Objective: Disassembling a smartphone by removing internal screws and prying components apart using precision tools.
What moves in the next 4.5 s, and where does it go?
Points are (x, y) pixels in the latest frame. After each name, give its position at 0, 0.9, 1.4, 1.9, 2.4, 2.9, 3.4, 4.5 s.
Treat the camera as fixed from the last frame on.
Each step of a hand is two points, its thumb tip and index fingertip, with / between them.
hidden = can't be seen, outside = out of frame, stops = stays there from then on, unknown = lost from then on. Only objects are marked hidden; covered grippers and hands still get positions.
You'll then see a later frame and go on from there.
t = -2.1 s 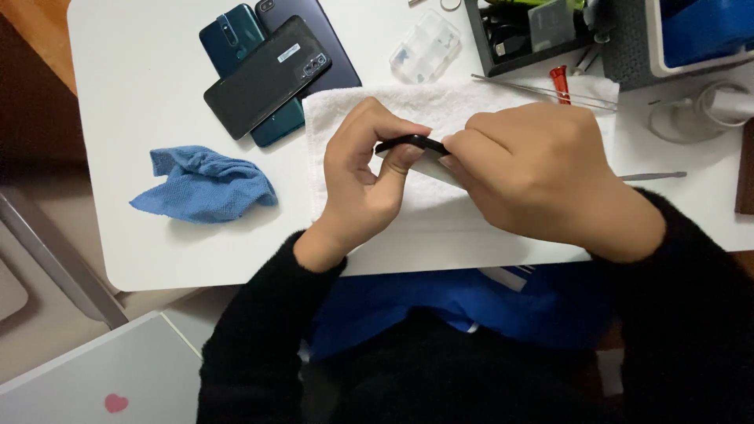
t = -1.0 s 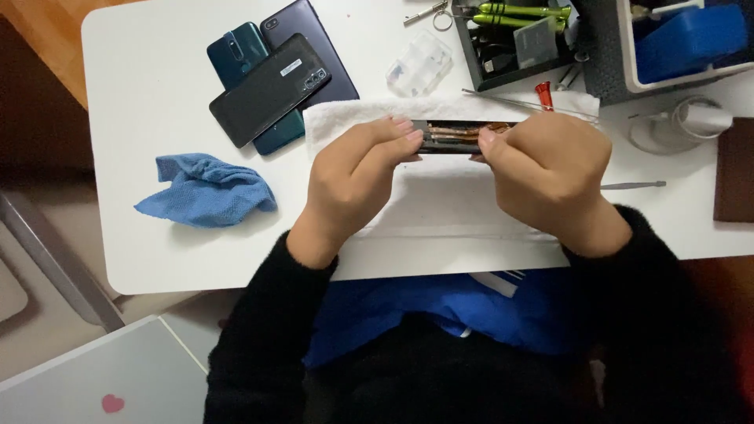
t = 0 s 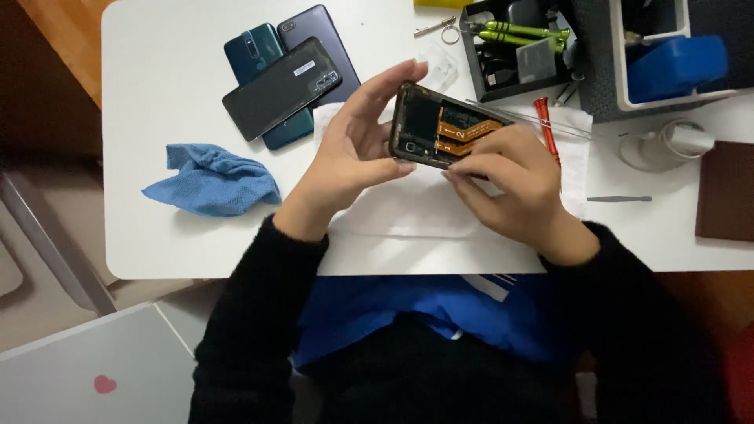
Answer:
opened black smartphone with orange flex cables: (462, 134) (451, 137) (454, 136) (453, 137) (451, 146) (472, 124) (467, 98) (463, 128)
left hand: (415, 163)/(413, 71) (417, 164)/(421, 81) (421, 166)/(427, 90) (435, 144)/(442, 132) (434, 150)/(431, 147) (415, 130)/(398, 78) (397, 111)/(395, 108) (398, 127)/(398, 113)
right hand: (447, 168)/(456, 166) (435, 169)/(451, 164) (436, 169)/(444, 163) (468, 143)/(465, 142) (470, 138)/(461, 139) (519, 124)/(525, 114) (499, 123)/(498, 143) (480, 130)/(478, 123)

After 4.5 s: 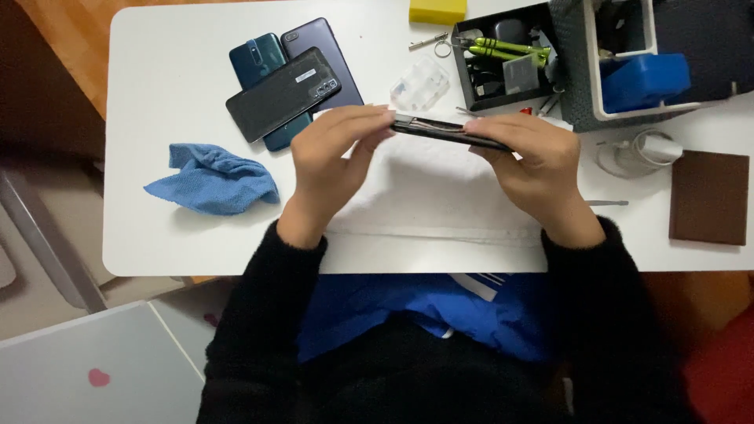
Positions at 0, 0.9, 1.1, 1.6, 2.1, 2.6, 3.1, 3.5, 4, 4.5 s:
opened black smartphone with orange flex cables: (452, 132) (431, 140) (427, 145) (442, 156) (413, 181) (414, 186) (411, 181) (428, 186) stops
black phone back cover with white sticker: (283, 94) (283, 94) (283, 94) (283, 94) (287, 89) (274, 89) (266, 100) stops
red precision screwdriver: (527, 112) (527, 112) (527, 112) (527, 112) (527, 112) (527, 112) (527, 112) (527, 112) (594, 34) (579, 27)
long metal tweezers: (513, 124) (513, 124) (513, 124) (513, 124) (513, 124) (513, 124) (513, 124) (499, 128) (478, 154) (478, 154)
left hand: (393, 128)/(394, 115) (398, 129)/(402, 138) (406, 135)/(399, 145) (408, 140)/(397, 153) (304, 111)/(267, 68) (292, 100)/(245, 57) (413, 150)/(404, 129) (427, 89)/(424, 65) (445, 85)/(431, 78) (432, 62)/(426, 64)
right hand: (468, 133)/(466, 126) (459, 167)/(439, 160) (463, 171)/(432, 167) (463, 173)/(434, 172) (410, 232)/(409, 206) (423, 226)/(413, 180) (439, 192)/(426, 162) (517, 134)/(516, 123) (525, 142)/(540, 150) (501, 145)/(507, 143)

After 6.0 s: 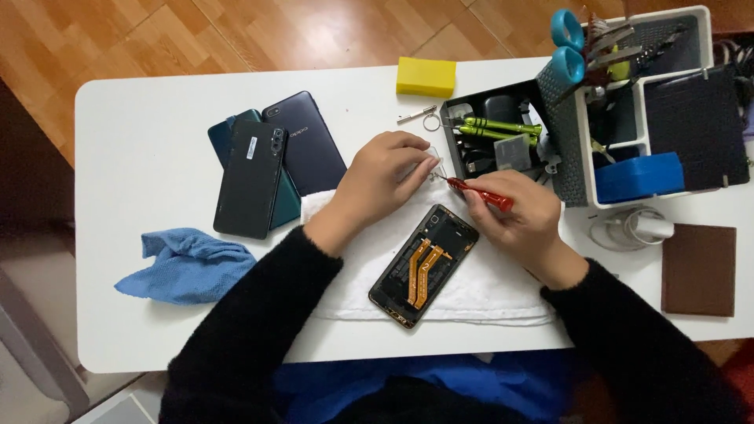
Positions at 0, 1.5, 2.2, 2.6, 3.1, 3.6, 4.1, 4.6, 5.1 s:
red precision screwdriver: (477, 193) (493, 192) stops
left hand: (434, 161)/(432, 159) (450, 264)/(437, 214) (444, 254)/(436, 215) (443, 251)/(437, 215) stops
right hand: (463, 193)/(465, 182) (498, 187)/(493, 185) (491, 186)/(490, 183) (490, 190)/(487, 191) (497, 186)/(496, 188) (494, 190)/(492, 193) (489, 191)/(491, 189) (492, 193)/(489, 192) (487, 189)/(486, 199)

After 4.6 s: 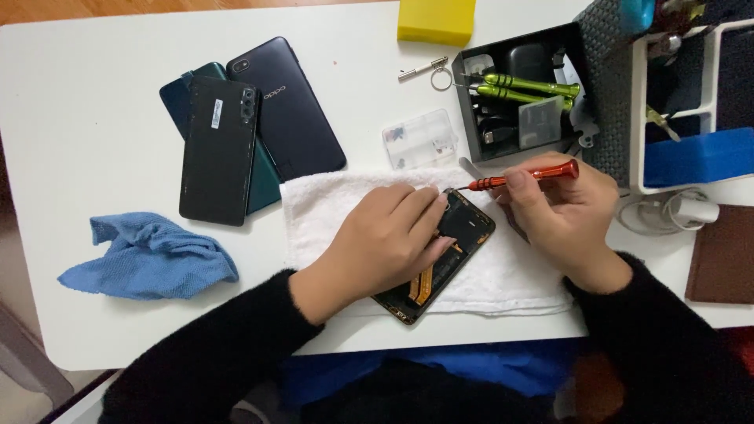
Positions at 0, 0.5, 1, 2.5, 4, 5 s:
opened black smartphone with orange flex cables: (437, 256) (436, 256) (437, 255) (436, 255) (431, 271) (431, 271)
red precision screwdriver: (517, 178) (516, 179) (518, 179) (515, 188) hidden (475, 203)
left hand: (450, 238)/(446, 199) (451, 236)/(447, 199) (453, 235)/(449, 198) (450, 234)/(440, 203) (463, 194)/(455, 200) (467, 198)/(459, 197)
right hand: (518, 175)/(513, 173) (511, 170)/(508, 181) (513, 169)/(508, 179) (506, 178)/(507, 184) (471, 215)/(458, 177) (463, 201)/(471, 196)

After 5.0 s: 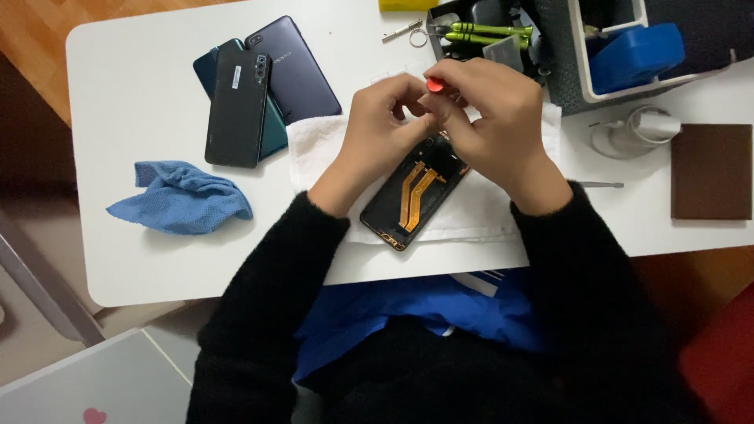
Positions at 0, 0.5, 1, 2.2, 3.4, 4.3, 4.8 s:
red precision screwdriver: (435, 90) (445, 93) (458, 86) (463, 76) (448, 83) stops
left hand: (438, 112)/(432, 110) (456, 124)/(454, 100) (450, 114)/(462, 84) (443, 209)/(430, 131) (438, 207)/(423, 131) stops
right hand: (424, 88)/(431, 84) (434, 90)/(433, 73) (448, 90)/(444, 77) (461, 66)/(465, 72) (443, 81)/(445, 81) stops

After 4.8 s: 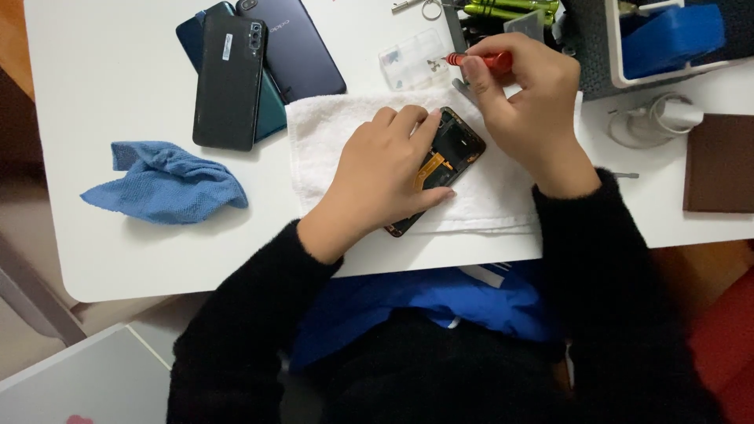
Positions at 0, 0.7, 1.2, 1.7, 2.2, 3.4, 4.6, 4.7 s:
opened black smartphone with orange flex cables: (430, 171) (431, 171) (431, 171) (430, 171) (431, 171) (431, 169) (413, 162) (413, 162)
red precision screwdriver: (475, 60) (472, 62) (472, 62) (471, 63) (471, 63) (489, 67) (487, 114) (486, 114)
left hand: (448, 197)/(438, 113) (449, 196)/(438, 113) (449, 196)/(438, 113) (448, 195)/(438, 114) (448, 197)/(437, 115) (446, 192)/(436, 111) (428, 177)/(415, 116) (429, 180)/(415, 114)
right hand: (468, 58)/(469, 56) (464, 60)/(466, 59) (463, 62)/(465, 59) (460, 63)/(461, 60) (460, 62)/(461, 60) (486, 66)/(489, 62) (490, 122)/(485, 110) (487, 122)/(484, 110)

